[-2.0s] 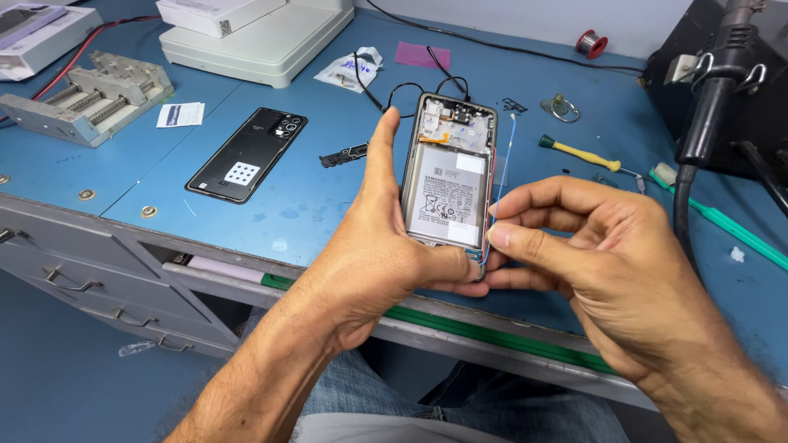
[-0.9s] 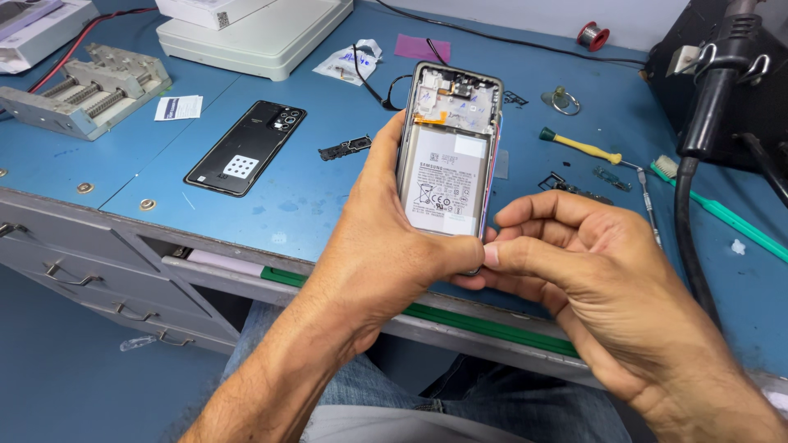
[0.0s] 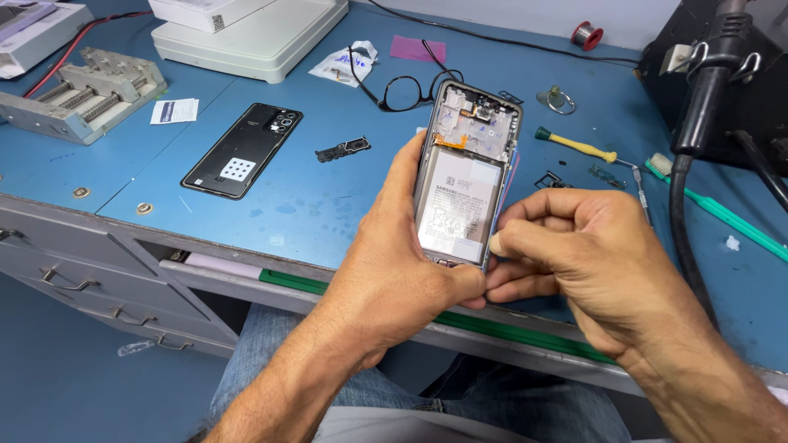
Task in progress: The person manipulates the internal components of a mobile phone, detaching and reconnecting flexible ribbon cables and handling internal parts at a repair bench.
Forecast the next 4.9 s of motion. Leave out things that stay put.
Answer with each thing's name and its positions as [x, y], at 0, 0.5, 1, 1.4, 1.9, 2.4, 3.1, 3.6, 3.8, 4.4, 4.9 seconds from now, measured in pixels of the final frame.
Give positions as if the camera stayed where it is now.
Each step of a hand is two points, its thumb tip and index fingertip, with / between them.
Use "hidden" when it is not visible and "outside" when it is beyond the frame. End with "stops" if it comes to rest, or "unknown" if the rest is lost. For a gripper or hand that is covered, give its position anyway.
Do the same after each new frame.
opened smartphone with exposed battery: [465, 181] [469, 195] [470, 199] [453, 196] [463, 202] [468, 205] [470, 212] [468, 213] [451, 210] [330, 167] [362, 165]
left hand: [475, 278]/[428, 133] [476, 295]/[445, 139] [472, 297]/[448, 146] [485, 273]/[440, 146] [470, 249]/[437, 151] [479, 249]/[447, 149] [480, 253]/[453, 155] [480, 253]/[453, 156] [465, 239]/[441, 156] [269, 129]/[342, 126] [317, 129]/[375, 127]
right hand: [500, 228]/[494, 234] [520, 187]/[516, 199] [527, 173]/[522, 188] [528, 167]/[511, 175] [513, 175]/[507, 148] [516, 174]/[516, 163] [518, 191]/[509, 175] [512, 191]/[510, 188] [514, 186]/[502, 160] [563, 215]/[560, 203] [646, 170]/[652, 162]

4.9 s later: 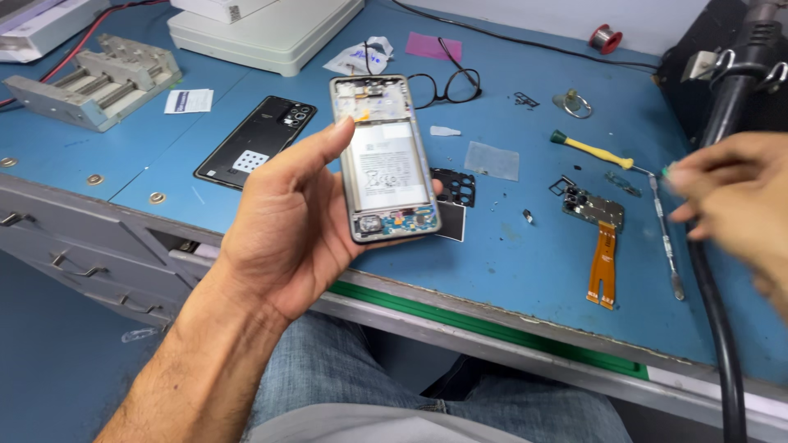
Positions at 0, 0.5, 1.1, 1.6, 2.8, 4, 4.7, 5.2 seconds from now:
opened smartphone with exposed battery: [385, 159] [401, 134] [395, 118] [428, 105] [407, 168] [423, 167] [424, 178] [392, 168]
left hand: [343, 120]/[400, 121] [414, 154]/[408, 107] [463, 151]/[441, 119] [490, 163]/[476, 102] [431, 173]/[430, 129] [454, 177]/[454, 133] [461, 185]/[456, 148] [422, 175]/[425, 142]
right hand: [669, 176]/[676, 169] [509, 187]/[481, 179] [500, 176]/[505, 166] [503, 179]/[510, 173] [496, 185]/[489, 169] [520, 170]/[524, 169] [513, 185]/[504, 186] [704, 120]/[708, 123]

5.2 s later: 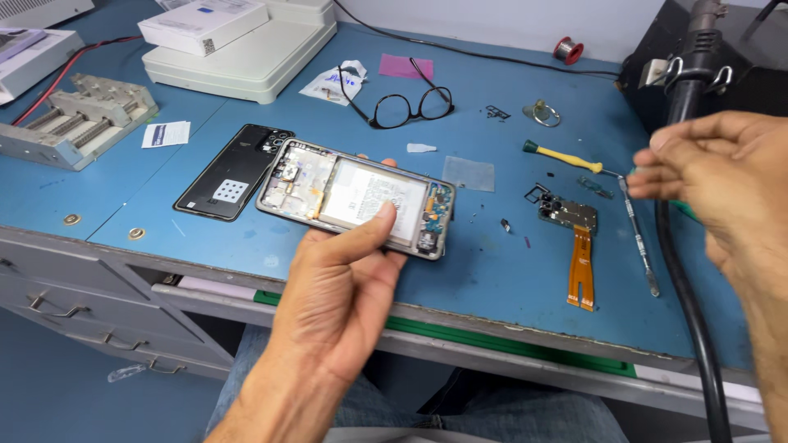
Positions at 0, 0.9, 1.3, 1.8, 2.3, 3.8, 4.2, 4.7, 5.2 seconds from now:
opened smartphone with exposed battery: [357, 199] [338, 190] [347, 199] [361, 200] [377, 207] [379, 216] [423, 225] [426, 215] [425, 215]
yellow screwdriver with green cap: [571, 160] [590, 154] [558, 192] [599, 173] [567, 194] [482, 244] [544, 237] [597, 231] [640, 187]
left hand: [385, 205]/[388, 170] [315, 178]/[359, 164] [351, 184]/[376, 173] [402, 189]/[412, 178] [426, 196]/[432, 187] [427, 210]/[432, 196] [476, 223]/[480, 216] [484, 212]/[481, 199] [476, 210]/[479, 198]
right hand: [650, 130]/[654, 132] [584, 155]/[604, 114] [543, 200]/[573, 128] [586, 174]/[624, 106] [548, 202]/[581, 131] [509, 256]/[494, 204] [504, 217]/[539, 186] [519, 207]/[566, 188] [646, 122]/[631, 117]

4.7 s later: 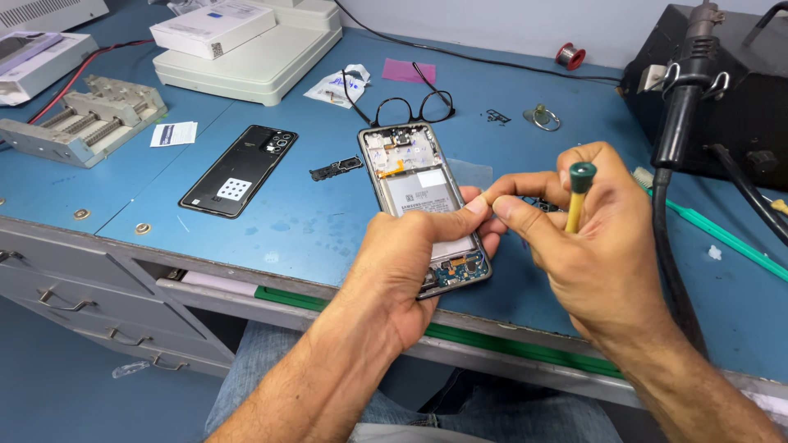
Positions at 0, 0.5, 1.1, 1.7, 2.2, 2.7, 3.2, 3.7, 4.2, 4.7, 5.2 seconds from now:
opened smartphone with exposed battery: [424, 209] [423, 209] [430, 213] [412, 199] [407, 197] [408, 198] [408, 199] [405, 191] [382, 169] stops
yellow screwdriver with green cap: [574, 215] [605, 169] [610, 147] [601, 194] [585, 204] [582, 207] [574, 206] [558, 207] [566, 213] [543, 221] [537, 220]
left hand: [480, 207]/[477, 195] [471, 205]/[476, 194] [479, 204]/[483, 191] [467, 199]/[463, 184] [464, 187]/[461, 171] [466, 179]/[462, 168] [461, 176]/[455, 164] [455, 184]/[458, 161] [425, 168]/[431, 153] stops
right hand: [514, 203]/[559, 185] [635, 121]/[621, 116] [625, 106]/[681, 76] [574, 161]/[638, 163] [586, 175]/[633, 194] [583, 181]/[629, 200] [576, 185]/[617, 202] [582, 188]/[594, 212] [575, 192]/[604, 191] [535, 202]/[569, 198] [525, 200]/[560, 194]

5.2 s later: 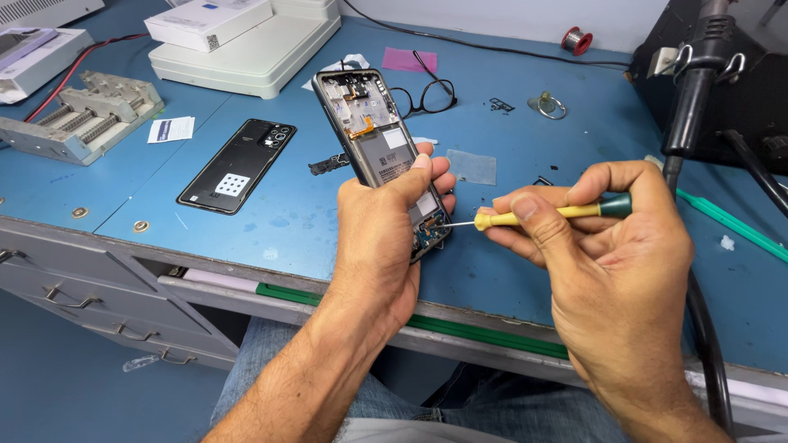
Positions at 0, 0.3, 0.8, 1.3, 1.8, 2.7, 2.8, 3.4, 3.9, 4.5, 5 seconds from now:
opened smartphone with exposed battery: [382, 161] [381, 161] [382, 161] [376, 166] [366, 162] [366, 139] [383, 129] [444, 92] [435, 91] [460, 85] [432, 90]
yellow screwdriver with green cap: [542, 215] [547, 212] [540, 216] [521, 207] [509, 210] [546, 147] [517, 151] [527, 138] stops
left hand: [423, 159]/[430, 146] [420, 158]/[430, 146] [422, 158]/[430, 146] [418, 165]/[424, 152] [408, 165]/[414, 151] [364, 112]/[406, 117] [380, 115]/[414, 106] [461, 89]/[467, 69] [459, 96]/[449, 71] [483, 99]/[483, 64] [454, 93]/[459, 63]
right hand: [529, 194]/[565, 188] [534, 192]/[571, 185] [526, 196]/[563, 187] [510, 186]/[513, 169] [493, 200]/[495, 193] [550, 156]/[547, 142] [530, 156]/[530, 136] [488, 176]/[489, 169] [516, 206]/[511, 199] [488, 191]/[492, 181] [511, 193]/[502, 180]

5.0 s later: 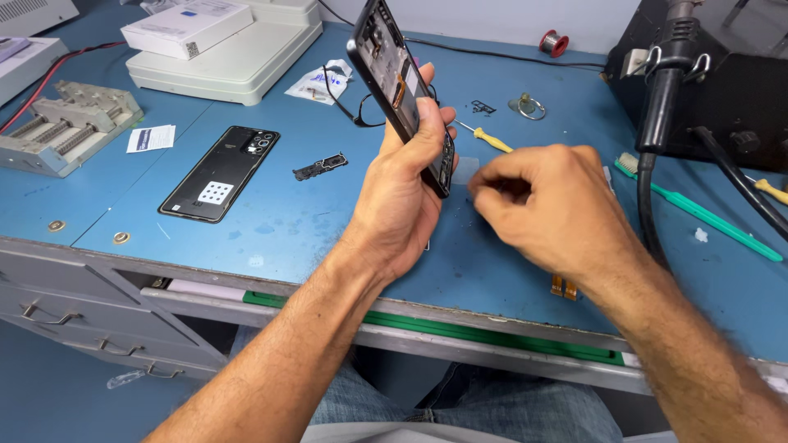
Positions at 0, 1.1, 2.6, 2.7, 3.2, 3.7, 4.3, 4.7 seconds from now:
opened smartphone with exposed battery: [404, 98] [397, 102] [386, 94] [391, 96] [380, 109] [259, 166] [269, 213] [278, 234]
small white plastic nozzle cap: [397, 150] [397, 150] [397, 150] [397, 150] [397, 150] [397, 150] [386, 150] [424, 76]
left hand: [425, 101]/[430, 71] [416, 107]/[425, 72] [427, 111]/[416, 63] [434, 114]/[423, 67] [417, 115]/[411, 84] [249, 146]/[298, 167] [291, 213]/[297, 232] [304, 243]/[302, 270]
right hand: [485, 197]/[477, 184] [487, 208]/[486, 196] [462, 182]/[456, 168] [459, 184]/[458, 172] [490, 187]/[493, 184] [522, 142]/[518, 128] [402, 152]/[406, 143] [442, 78]/[443, 72]

